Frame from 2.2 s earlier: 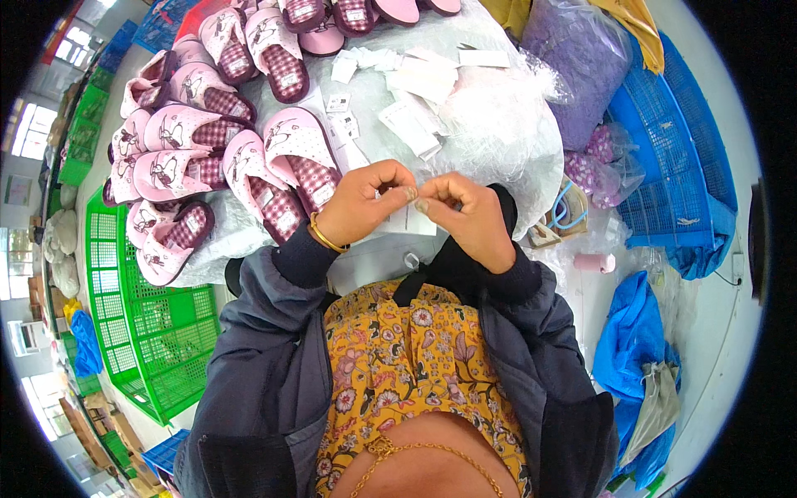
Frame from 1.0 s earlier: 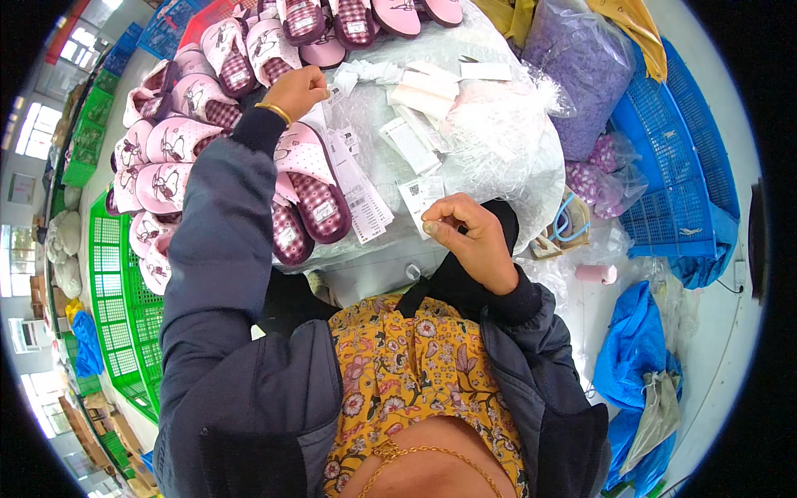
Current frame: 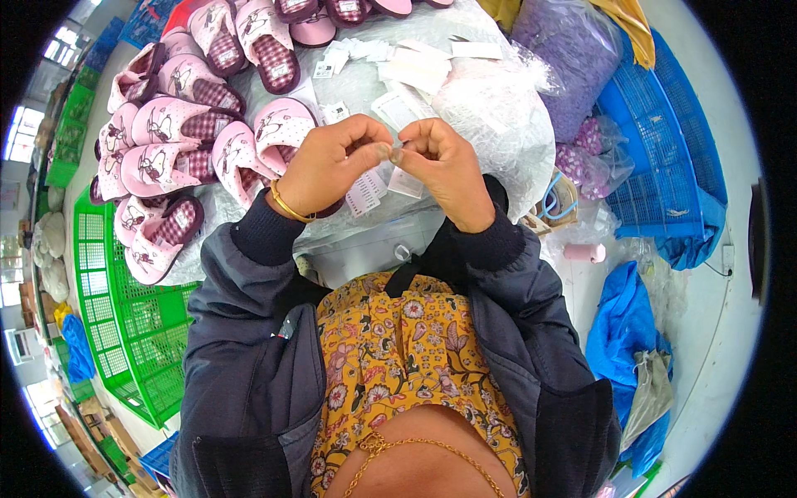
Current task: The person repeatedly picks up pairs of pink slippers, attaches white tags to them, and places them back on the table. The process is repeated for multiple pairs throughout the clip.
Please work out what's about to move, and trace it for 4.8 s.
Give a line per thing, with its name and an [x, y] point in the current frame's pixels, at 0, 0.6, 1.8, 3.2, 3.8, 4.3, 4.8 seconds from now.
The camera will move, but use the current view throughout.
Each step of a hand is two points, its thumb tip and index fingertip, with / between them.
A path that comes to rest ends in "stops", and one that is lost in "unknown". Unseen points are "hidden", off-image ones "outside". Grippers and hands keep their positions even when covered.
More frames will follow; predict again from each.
pink slipper with plaid insole: [243, 166] [243, 166] [265, 188] [277, 189] [247, 198] [268, 187] [269, 188]
bunch of white hang tags: [406, 178] [387, 219] [324, 227] [329, 228] [313, 230] [307, 237] [307, 237]
small white label: [394, 147] [360, 203] hidden hidden hidden hidden hidden
left hand: [385, 153]/[384, 148] [373, 197]/[372, 195] [286, 157]/[287, 152] [291, 146]/[294, 138] [245, 167]/[245, 159] [267, 176]/[276, 158] [268, 175]/[276, 158]
right hand: [394, 157]/[402, 139] [409, 226]/[411, 205] [300, 166]/[302, 162] [295, 169]/[307, 151] [285, 164]/[286, 157] [295, 185]/[290, 163] [295, 178]/[291, 160]

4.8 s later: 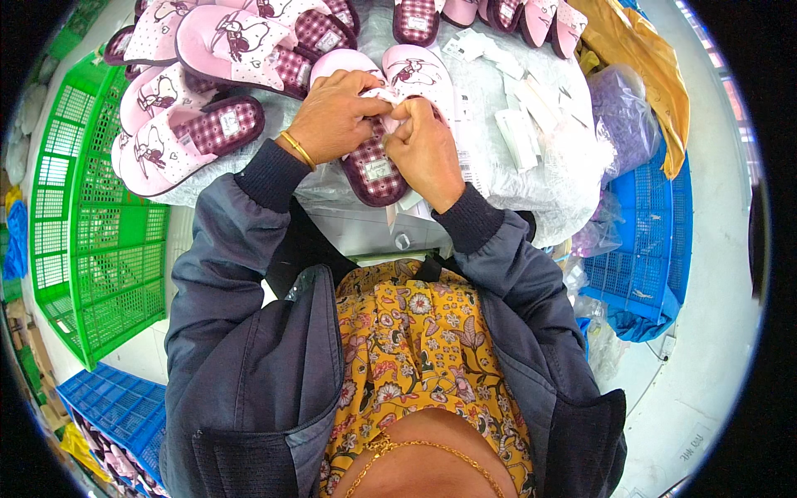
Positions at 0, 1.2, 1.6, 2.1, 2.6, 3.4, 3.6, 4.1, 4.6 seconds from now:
pink slipper with plaid insole: [362, 134] [368, 138] [368, 131] [366, 132] [365, 140] [360, 92] stops
pink slipper with plaid insole: [420, 95] [428, 121] [428, 119] [425, 116] [424, 103] stops
bunch of white hang tags: [401, 209] [401, 209] [409, 226] [418, 214] [429, 200] [387, 176] [387, 178] [409, 172] [409, 173]
left hand: [363, 120]/[382, 107] [367, 84]/[363, 77] [364, 86]/[360, 80] [365, 84]/[360, 79] [371, 95]/[369, 86] [389, 118]/[392, 117] [388, 117]/[394, 117] [393, 126]/[399, 121] [392, 128]/[394, 122]
right hand: [395, 138]/[401, 118] [397, 218]/[414, 195] [417, 208]/[427, 197] [410, 201]/[416, 195] [433, 180]/[436, 169] [418, 149]/[418, 140] [410, 145]/[412, 137] [414, 132]/[412, 127] [414, 133]/[410, 128]

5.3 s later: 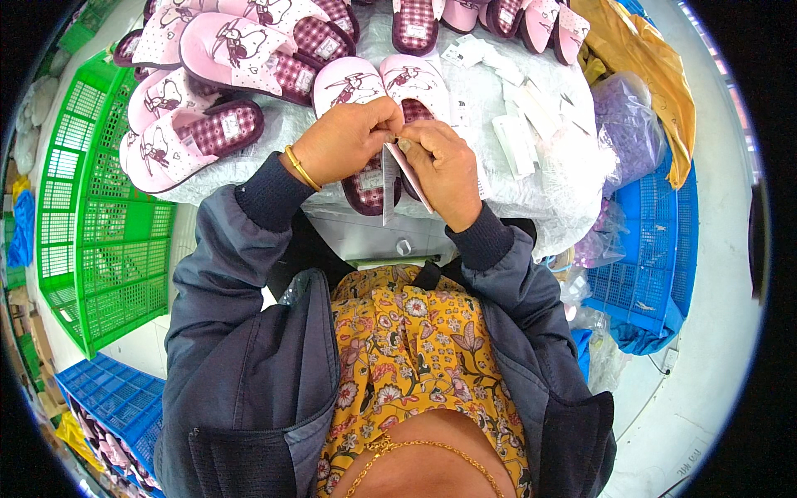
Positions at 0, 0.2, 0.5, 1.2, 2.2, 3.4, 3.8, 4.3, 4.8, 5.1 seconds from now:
pink slipper with plaid insole: [351, 97] [351, 97] [351, 97] [351, 97] outside hidden hidden hidden hidden hidden
pink slipper with plaid insole: [417, 106] [417, 106] [417, 106] [421, 106] outside hidden hidden hidden hidden hidden
pink slipper with plaid insole: [250, 57] [250, 57] [250, 57] [250, 57] [250, 57] [328, 110] [334, 106] stops
pink slipper with plaid insole: [286, 21] [286, 21] [286, 21] [286, 21] [286, 21] [393, 102] [401, 113] stops
left hand: [390, 135]/[394, 127] [390, 136]/[392, 131] [381, 147]/[392, 140] [382, 134]/[384, 127] [321, 124]/[315, 118] [305, 119]/[296, 105] [298, 122]/[289, 108] [328, 127]/[323, 113] [332, 138]/[327, 123] [343, 134]/[341, 119]

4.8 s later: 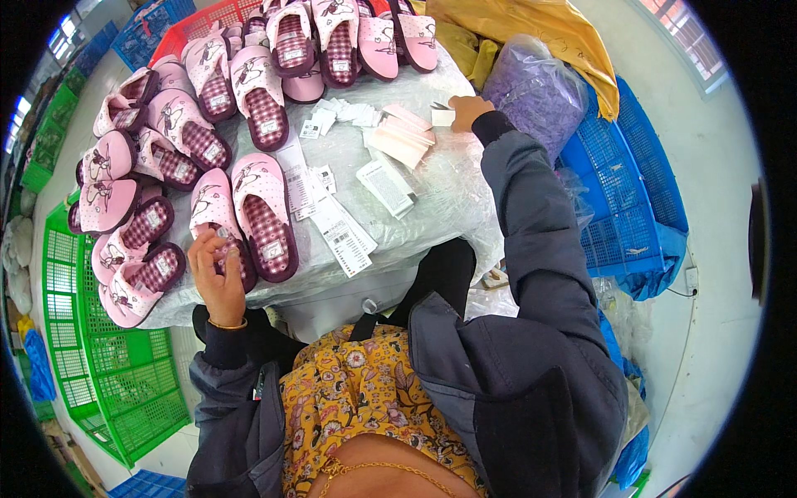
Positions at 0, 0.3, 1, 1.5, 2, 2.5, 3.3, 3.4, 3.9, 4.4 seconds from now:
pale pink card tag: [442, 117] [442, 114] [445, 108] [414, 143] [422, 171] [461, 175] [463, 192] [457, 207] [467, 224] [466, 235]
thin white tag string: hidden hidden hidden hidden hidden [438, 217] [471, 288] [470, 284] [463, 287] [466, 291]
left hand: [231, 252]/[222, 243] [235, 248]/[226, 238] [377, 220]/[377, 201] [390, 200]/[396, 166] [424, 172]/[414, 170] [464, 154]/[460, 166] [466, 175]/[453, 182] [459, 195]/[449, 197] [457, 235]/[450, 229] [460, 244]/[459, 233]
right hand: [455, 121]/[452, 107] [453, 123]/[452, 107] [446, 99]/[455, 97] [434, 128]/[433, 137] [458, 251]/[463, 242] [441, 228]/[438, 221] [479, 252]/[469, 241] [487, 240]/[481, 224] [471, 239]/[476, 220] [476, 241]/[475, 231]

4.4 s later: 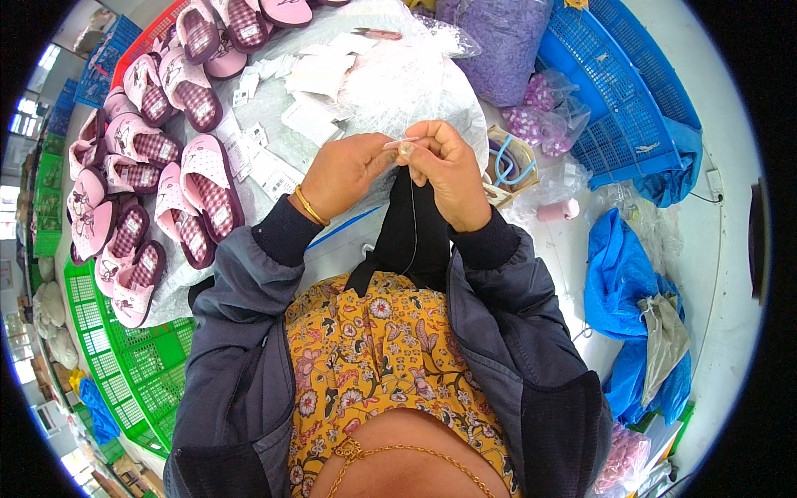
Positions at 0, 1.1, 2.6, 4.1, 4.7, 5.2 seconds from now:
pale pink card tag: [398, 144] [350, 206] [320, 222] hidden hidden hidden
thin white tag string: [413, 208] [356, 221] hidden hidden hidden hidden
white barcode tag: [274, 176] [274, 176] [289, 253] [303, 237] [304, 232] [309, 211]
left hand: [394, 156]/[395, 146] [310, 223]/[290, 198] [304, 231]/[303, 227] [312, 212]/[317, 210] [311, 212]/[312, 213] [310, 216]/[305, 211]
right hand: [407, 148]/[407, 138] [354, 213]/[349, 200] [309, 217]/[302, 210] [324, 200]/[325, 193] [327, 197]/[329, 185] [329, 212]/[330, 196]

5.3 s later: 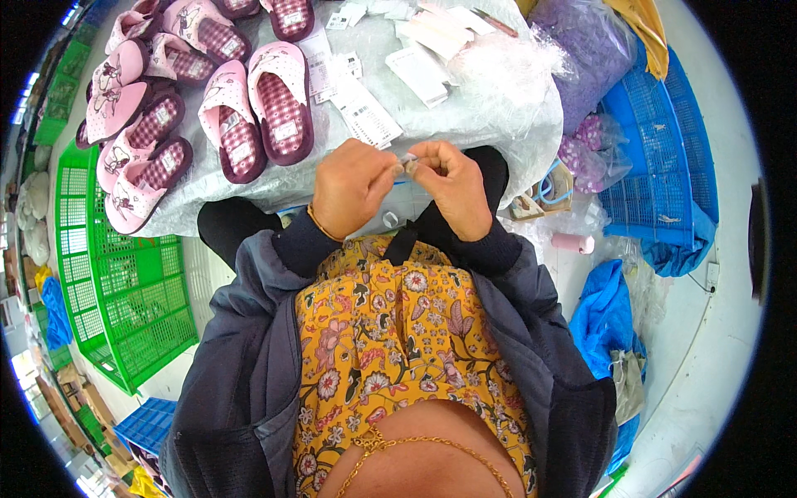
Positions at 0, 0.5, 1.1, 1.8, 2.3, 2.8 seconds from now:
white barcode tag: [406, 162] [408, 170] [398, 188] [400, 192] [404, 183] [403, 172]
small white label: [346, 66] [346, 66] [346, 66] [351, 65] [400, 59] [390, 56]
left hand: [390, 170]/[389, 162] [392, 179]/[395, 171] [393, 170]/[389, 171] [348, 61]/[343, 54] [398, 68]/[381, 62] [387, 64]/[374, 59]
right hand: [412, 169]/[411, 154] [415, 175]/[411, 164] [409, 189]/[413, 176] [417, 175]/[418, 165] [432, 178]/[433, 171] [430, 178]/[432, 172]

